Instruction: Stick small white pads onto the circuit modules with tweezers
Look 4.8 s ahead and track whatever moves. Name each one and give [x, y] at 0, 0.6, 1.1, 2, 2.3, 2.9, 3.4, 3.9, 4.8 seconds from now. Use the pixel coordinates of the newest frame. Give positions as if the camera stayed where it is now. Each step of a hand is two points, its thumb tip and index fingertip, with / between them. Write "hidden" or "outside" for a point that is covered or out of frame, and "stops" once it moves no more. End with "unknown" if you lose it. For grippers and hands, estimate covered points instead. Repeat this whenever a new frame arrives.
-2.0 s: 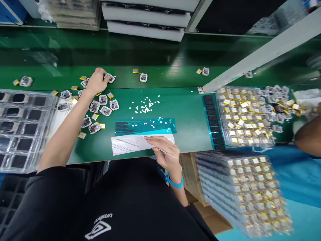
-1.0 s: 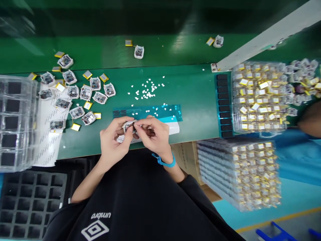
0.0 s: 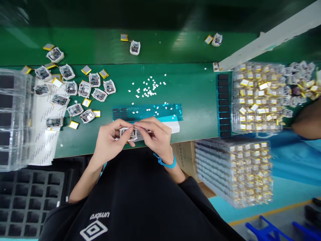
white circuit module with yellow battery: [128, 133] [129, 133] [130, 134] [129, 136] [129, 137] [131, 140] [131, 138] [132, 140] [130, 133]
metal tweezers: hidden [142, 135] [140, 139] [143, 144] [143, 150] [153, 151] [148, 147] [159, 151] [152, 126]
left hand: [133, 129]/[133, 130] [133, 132]/[129, 128] [134, 132]/[131, 130] [131, 134]/[131, 131] [132, 134]/[130, 133] [133, 136]/[133, 134] [131, 136]/[136, 131] [133, 135]/[132, 134] [131, 131]/[130, 128]
right hand: [139, 125]/[134, 126] [146, 126]/[132, 123] [144, 131]/[132, 125] [143, 133]/[129, 131] [144, 138]/[130, 131] [149, 137]/[132, 136] [145, 134]/[136, 135] [149, 134]/[133, 132] [130, 127]/[128, 123]

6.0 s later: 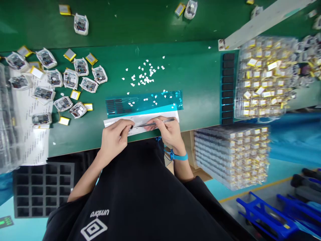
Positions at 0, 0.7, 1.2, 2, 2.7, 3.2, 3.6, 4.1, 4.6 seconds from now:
white circuit module with yellow battery: [129, 127] [127, 140] [131, 139] [126, 140] [117, 121] [123, 118] [123, 120] hidden [99, 109]
metal tweezers: [153, 124] [163, 129] [165, 128] [161, 129] [148, 113] [147, 113] [149, 108] [150, 124] [137, 133]
left hand: [128, 125]/[135, 126] [134, 144]/[137, 124] [138, 143]/[140, 124] [135, 143]/[136, 122] [118, 119]/[123, 116] [124, 119]/[128, 117] [125, 117]/[129, 117] [93, 94]/[96, 101] [114, 104]/[105, 112]
right hand: [155, 118]/[144, 126] [158, 127]/[146, 132] [159, 124]/[148, 131] [156, 124]/[142, 128] [143, 113]/[136, 113] [143, 114]/[136, 110] [146, 110]/[135, 108] [145, 122]/[145, 121] [130, 131]/[123, 135]

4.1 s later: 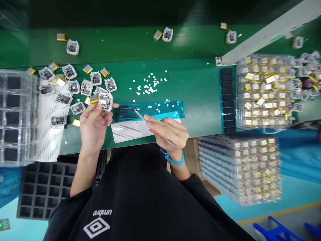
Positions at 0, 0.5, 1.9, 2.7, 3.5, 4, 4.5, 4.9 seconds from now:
white circuit module with yellow battery: [105, 100] [117, 108] [124, 111] [95, 51] [73, 43] stops
white circuit module with yellow battery: [73, 48] [73, 48] [73, 48] [73, 48] [55, 49] [127, 106] [126, 121] [128, 127]
metal tweezers: [153, 127] [141, 136] [145, 143] [157, 143] [180, 141] [148, 122] [144, 145] [151, 136]
left hand: [105, 99]/[107, 105] [122, 109]/[113, 115] [127, 112]/[120, 116] [109, 71]/[98, 63] [66, 49]/[54, 48] [131, 111]/[134, 106] [127, 119]/[137, 117] [133, 124]/[136, 130]
right hand: [149, 126]/[149, 123] [135, 134]/[128, 137] [137, 138]/[132, 138] [146, 136]/[140, 131] [168, 134]/[163, 128] [132, 121]/[133, 111] [133, 131]/[128, 126] [141, 122]/[135, 122]

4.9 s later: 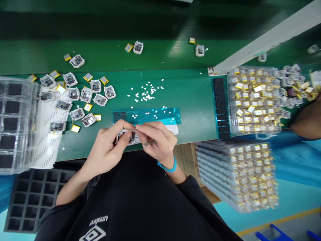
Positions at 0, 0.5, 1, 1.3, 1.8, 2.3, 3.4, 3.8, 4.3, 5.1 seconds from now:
white circuit module with yellow battery: [126, 137] [125, 136] [127, 135] [127, 134] [129, 137] [127, 140] [132, 139] stops
metal tweezers: [148, 143] [149, 143] [144, 149] [138, 148] [147, 126] [165, 132] [159, 133] stops
left hand: [131, 131]/[134, 136] [128, 130]/[132, 131] [129, 131]/[126, 128] [129, 130]/[126, 129] [131, 137]/[127, 135] [127, 141]/[132, 138] [133, 141]/[137, 132] [135, 145]/[138, 131] [135, 145]/[139, 130] [134, 140]/[138, 131]
right hand: [139, 129]/[133, 129] [147, 125]/[137, 117] [139, 133]/[129, 127] [140, 132]/[127, 126] [129, 131]/[130, 133] [167, 119]/[153, 134] [154, 130]/[146, 134] [150, 129]/[143, 135] stops

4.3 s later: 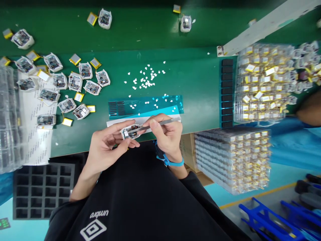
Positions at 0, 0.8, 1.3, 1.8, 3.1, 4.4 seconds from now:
white circuit module with yellow battery: [131, 132] [132, 132] [128, 129] [126, 126] [112, 108] [119, 113]
metal tweezers: [159, 124] [159, 123] [164, 117] [148, 116] [144, 137] [140, 136]
left hand: [134, 138]/[138, 122] [133, 133]/[137, 123] [128, 129]/[130, 120] [126, 127]/[131, 126] [114, 109]/[110, 111] [122, 116]/[117, 116]
right hand: [149, 120]/[143, 127] [150, 120]/[143, 127] [162, 115]/[152, 114] [143, 114]/[137, 114] [137, 137]/[128, 137] [135, 137]/[128, 133]

